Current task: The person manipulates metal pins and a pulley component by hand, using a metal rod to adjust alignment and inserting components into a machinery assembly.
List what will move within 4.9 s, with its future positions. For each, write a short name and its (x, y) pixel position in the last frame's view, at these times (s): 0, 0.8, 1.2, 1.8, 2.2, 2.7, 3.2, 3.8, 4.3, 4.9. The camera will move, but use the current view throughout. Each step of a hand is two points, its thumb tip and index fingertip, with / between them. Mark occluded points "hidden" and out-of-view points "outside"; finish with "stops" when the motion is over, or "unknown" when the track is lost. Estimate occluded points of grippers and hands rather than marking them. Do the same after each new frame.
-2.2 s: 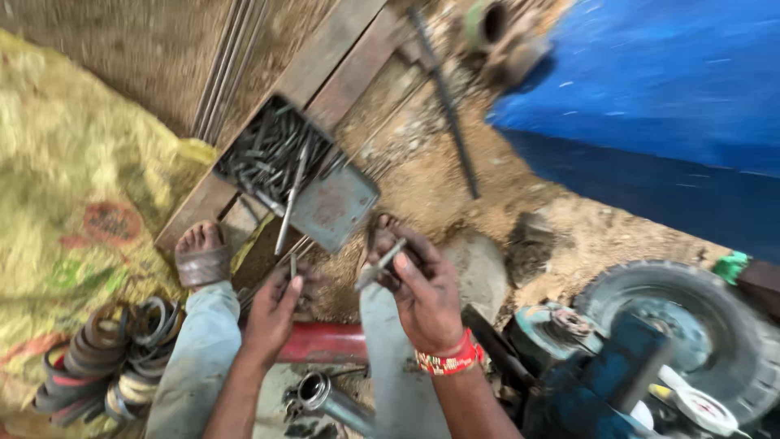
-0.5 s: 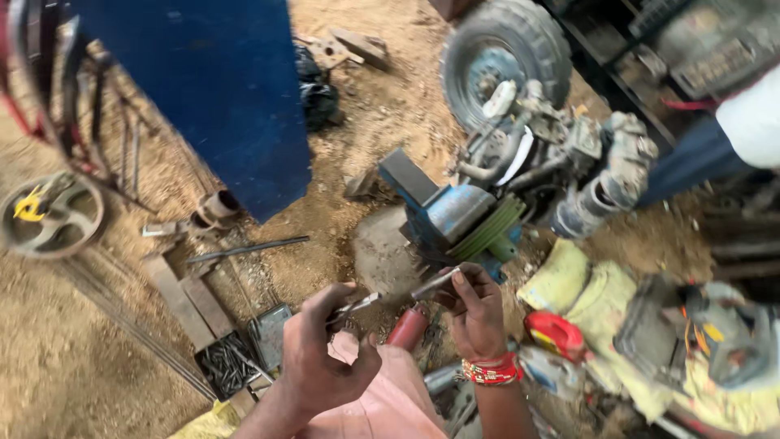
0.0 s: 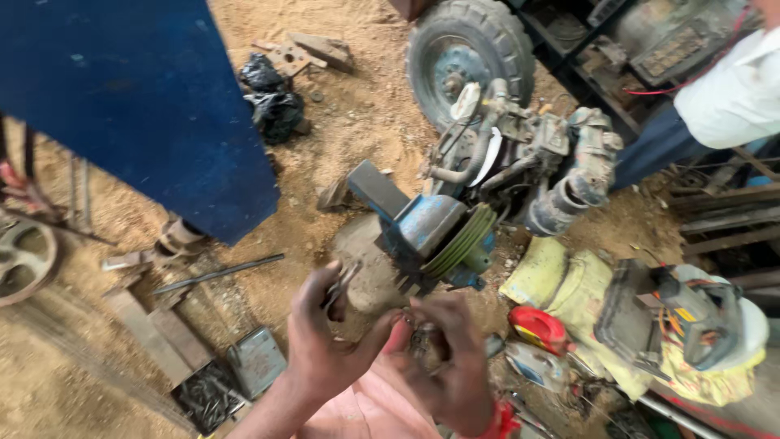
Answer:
fluted steel threading tap: (341, 284) (376, 278) (413, 273) hidden hidden hidden hidden hidden hidden hidden
short steel pin-like tap: (412, 317) (407, 333) hidden hidden hidden hidden hidden hidden hidden hidden
left hand: (390, 319)/(334, 266) (391, 330)/(373, 265) (405, 282)/(402, 282) (482, 267)/(482, 259) (470, 269)/(464, 265) (465, 274)/(460, 270) (466, 270)/(461, 265) (472, 266)/(463, 267) (459, 271)/(454, 268) (416, 358)/(407, 353)
right hand: (399, 355)/(414, 307) (383, 327)/(390, 315) (427, 342)/(431, 328) (469, 438)/(470, 436) (571, 436)/(567, 432) (572, 374)/(569, 370) (560, 343)/(556, 338) (571, 332)/(568, 329) (575, 336)/(570, 327) (520, 278)/(520, 276)

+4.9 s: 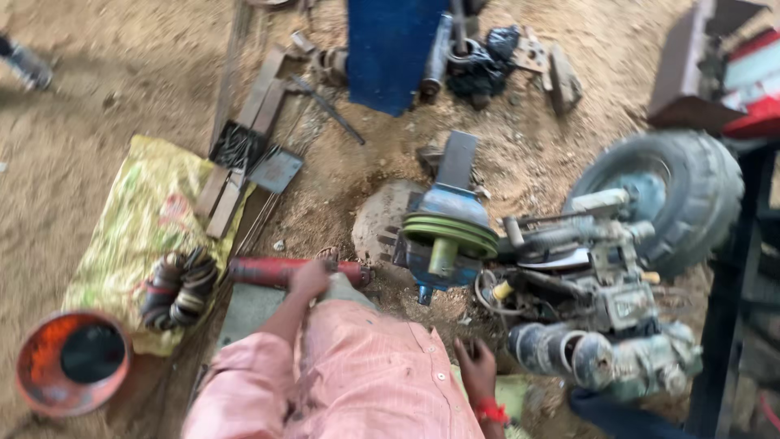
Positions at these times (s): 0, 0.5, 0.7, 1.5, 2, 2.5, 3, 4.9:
short steel pin-like tap: hidden (470, 276) hidden hidden hidden (381, 245) (389, 261) hidden
left hand: (330, 274)/(332, 268) (297, 385)/(295, 377) (323, 364)/(321, 355) (251, 222)/(233, 194) (270, 3)/outside outside (243, 11)/(230, 15) (251, 172)/(248, 190)
right hand: (454, 338)/(457, 343) (458, 272)/(466, 268) (458, 271)/(467, 270) (460, 281)/(466, 280) (374, 255)/(379, 254) (370, 238)/(375, 238) (379, 255)/(386, 251) (376, 271)/(379, 277)

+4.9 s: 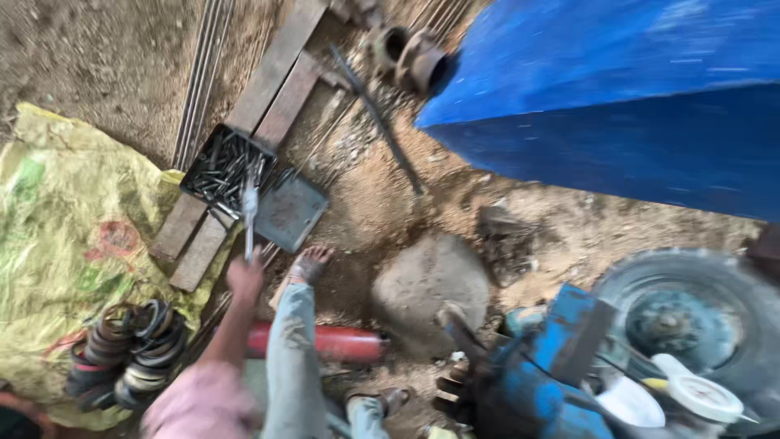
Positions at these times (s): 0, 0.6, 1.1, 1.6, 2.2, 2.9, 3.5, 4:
long steel tap wrench: (250, 205) (303, 337) (374, 380) outside outside outside outside outside
left hand: (264, 236)/(254, 257) (309, 344)/(292, 345) (373, 405)/(369, 377) outside outside outside outside outside
right hand: (430, 418)/(426, 415) outside outside outside outside outside outside outside

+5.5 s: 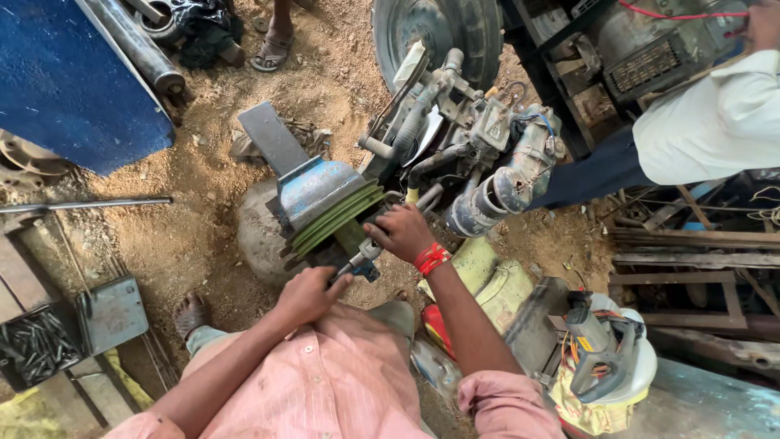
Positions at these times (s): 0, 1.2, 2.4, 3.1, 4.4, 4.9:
long steel tap wrench: (366, 252) (366, 250) (381, 240) stops
left hand: (351, 278)/(338, 284) (342, 252)/(337, 269) (336, 246)/(339, 261) (351, 281)/(359, 301) (342, 267)/(342, 293) (329, 249)/(329, 274)
right hand: (366, 231)/(380, 233) (375, 235)/(389, 239) (424, 223)/(423, 217) (390, 207)/(391, 199) (402, 205)/(416, 207) (410, 223)/(407, 215)

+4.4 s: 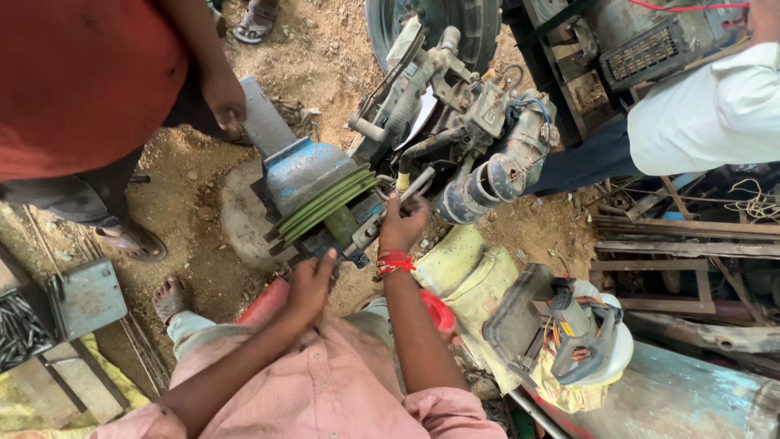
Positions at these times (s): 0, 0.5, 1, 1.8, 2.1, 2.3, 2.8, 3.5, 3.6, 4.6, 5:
left hand: (332, 253)/(332, 280) (319, 234)/(319, 260) (314, 229)/(314, 257) (320, 228)/(313, 243) (319, 242)/(290, 198) (319, 243)/(291, 190) (315, 240)/(282, 202) (324, 246)/(302, 238) (327, 248)/(306, 244) stops
right hand: (395, 190)/(409, 192) (403, 208)/(399, 200) (393, 210)/(394, 214) (397, 232)/(424, 217) (396, 236)/(425, 229) (396, 237)/(426, 233) (393, 244)/(424, 241) (402, 212)/(416, 207) (400, 212)/(410, 206) (348, 241)/(353, 227) (354, 236)/(356, 226)

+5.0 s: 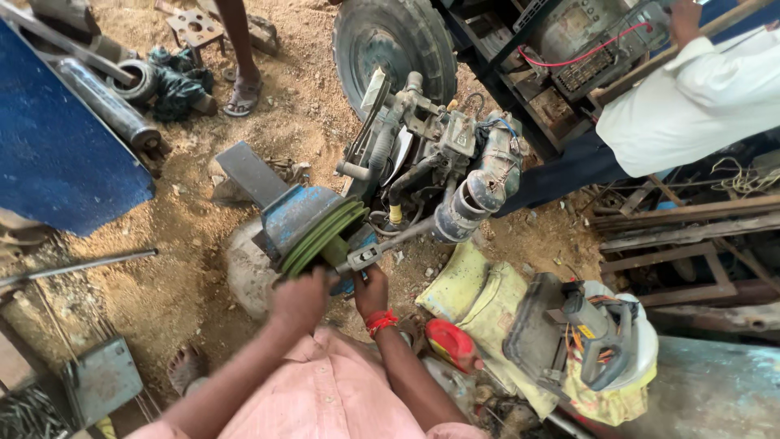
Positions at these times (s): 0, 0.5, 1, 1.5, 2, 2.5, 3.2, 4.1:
long steel tap wrench: (363, 256) (365, 258) (364, 258) (365, 260) (364, 258) (362, 259) (386, 234) (422, 331)
left hand: (329, 277)/(311, 279) (331, 278)/(313, 280) (336, 284)/(320, 283) (329, 282)/(313, 285) (326, 281)/(312, 279) (332, 288)/(320, 289) (346, 265)/(335, 287) (353, 272)/(350, 268)
right hand: (353, 268)/(353, 259) (356, 270)/(354, 259) (357, 268)/(355, 263) (356, 270)/(354, 261) (361, 272)/(359, 269) (379, 245)/(372, 256) (412, 216)/(398, 214) (428, 324)/(418, 328)

